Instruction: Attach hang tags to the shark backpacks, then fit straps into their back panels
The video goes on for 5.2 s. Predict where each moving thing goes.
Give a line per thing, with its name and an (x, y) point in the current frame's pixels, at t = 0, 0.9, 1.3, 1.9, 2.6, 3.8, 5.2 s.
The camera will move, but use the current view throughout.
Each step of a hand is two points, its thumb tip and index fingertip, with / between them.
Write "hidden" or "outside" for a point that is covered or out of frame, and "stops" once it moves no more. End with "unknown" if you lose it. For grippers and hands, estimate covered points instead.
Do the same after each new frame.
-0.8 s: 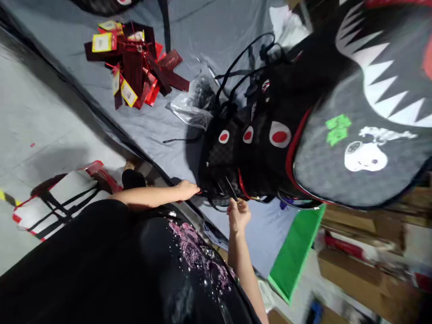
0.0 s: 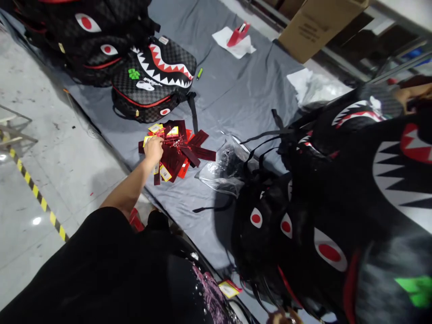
red hang tag with yellow label: (151, 143) (192, 170) hidden hidden (223, 239) (197, 238) (221, 225)
thin wooden-handled threading tool: (262, 290) (238, 268) hidden hidden (254, 267) hidden hidden
left hand: (162, 141)/(165, 140) (212, 173)/(213, 177) (235, 222)/(238, 227) (248, 239)/(251, 246) (250, 239)/(257, 238) (246, 254)/(244, 257) (244, 253)/(242, 249)

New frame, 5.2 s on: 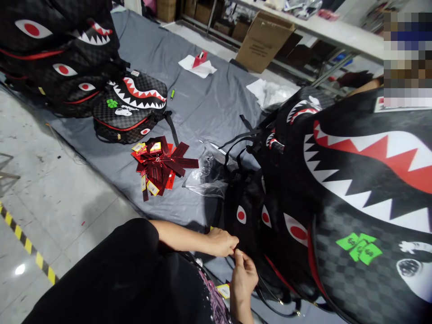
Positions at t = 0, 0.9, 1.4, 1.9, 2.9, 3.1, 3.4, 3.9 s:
red hang tag with yellow label: (213, 231) (216, 229) (217, 227) hidden hidden hidden (223, 237) (223, 237)
red hang tag with yellow label: hidden hidden hidden hidden (186, 157) (186, 158) (189, 169) (210, 198)
left hand: (234, 254)/(232, 251) (235, 251)/(235, 250) (235, 249)/(235, 248) (233, 247)/(233, 246) (159, 167)/(155, 158) (163, 161)/(164, 159) (174, 164)/(173, 164) (187, 182)/(187, 182)
right hand: (238, 251)/(236, 252) (240, 247)/(238, 251) (241, 247)/(238, 249) (238, 244)/(235, 248) (175, 167)/(171, 161) (169, 163)/(168, 163) (195, 180)/(191, 182) (230, 210)/(221, 208)

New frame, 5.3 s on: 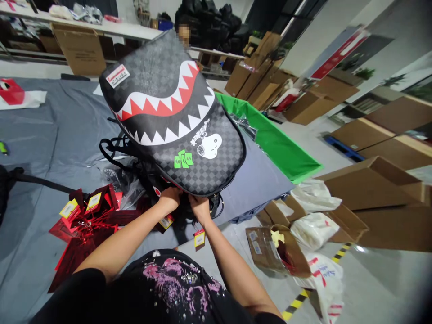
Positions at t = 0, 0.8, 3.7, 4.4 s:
right hand: (190, 194)/(188, 199) (195, 199)/(193, 200) (184, 200)/(183, 200) (185, 196)/(182, 191)

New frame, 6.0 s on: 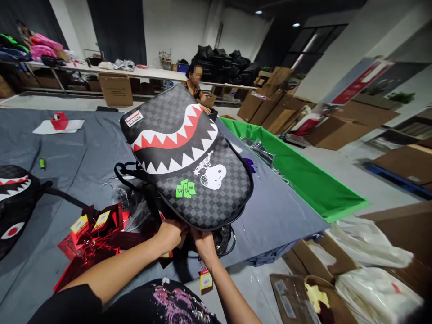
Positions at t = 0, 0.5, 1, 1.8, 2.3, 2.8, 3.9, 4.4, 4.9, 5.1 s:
checkered shark backpack: (186, 155) (186, 155) (186, 155) (182, 152) (187, 142) (186, 151) (183, 154) stops
red hang tag with yellow label: hidden hidden hidden hidden hidden hidden (119, 244) (116, 246) (141, 245) (159, 256)
right hand: (191, 225)/(188, 222) (190, 226)/(188, 223) (190, 227)/(188, 225) (206, 229)/(204, 235) (223, 195)/(224, 202) (220, 202)/(216, 221) (174, 247)/(172, 240) (136, 262)/(133, 267) (163, 232)/(164, 234) (174, 237)/(174, 239)

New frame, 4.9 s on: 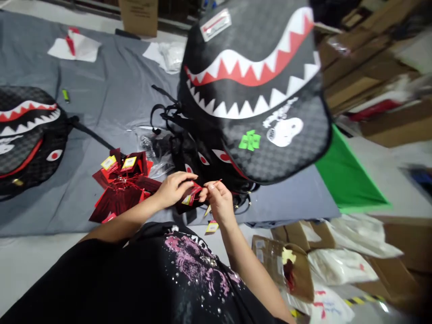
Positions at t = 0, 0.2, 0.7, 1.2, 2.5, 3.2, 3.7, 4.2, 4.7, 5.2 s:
checkered shark backpack: (257, 95) (257, 95) (257, 95) (273, 78) (257, 85) stops
red hang tag with yellow label: (192, 190) (213, 203) hidden hidden (248, 211) (254, 211) (248, 213) (222, 197) (242, 203) (231, 199)
left hand: (189, 183)/(196, 179) (208, 198)/(217, 196) (226, 182)/(232, 179) (248, 167)/(249, 170) (240, 182)/(240, 190) (258, 200)/(253, 194) (254, 191)/(245, 182) (218, 187)/(222, 190) (225, 189)/(230, 193) (219, 190)/(227, 189)
right hand: (209, 183)/(206, 186) (223, 190)/(219, 192) (253, 187)/(249, 180) (256, 180)/(253, 178) (260, 183)/(255, 183) (264, 193)/(263, 197) (266, 194)/(258, 196) (257, 189)/(260, 197) (255, 185)/(252, 193) (258, 191)/(254, 195)

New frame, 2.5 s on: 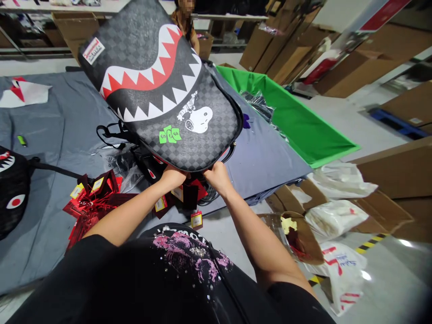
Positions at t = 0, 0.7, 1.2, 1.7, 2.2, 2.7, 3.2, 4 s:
red hang tag with yellow label: (191, 196) (183, 194) (183, 198) (177, 190) (192, 190) (181, 190) (184, 191) (190, 191)
left hand: (187, 172)/(189, 180) (193, 184)/(196, 180) (191, 177)/(187, 171) (175, 183)/(181, 184) (180, 183)/(188, 184) (176, 185)/(184, 182) (186, 186)/(192, 186) (189, 184)/(191, 185)
right hand: (201, 168)/(199, 169) (208, 176)/(208, 179) (206, 176)/(204, 180) (201, 174)/(205, 180) (199, 171)/(199, 178) (198, 176)/(201, 180) (195, 177)/(198, 180) (195, 176)/(195, 178)

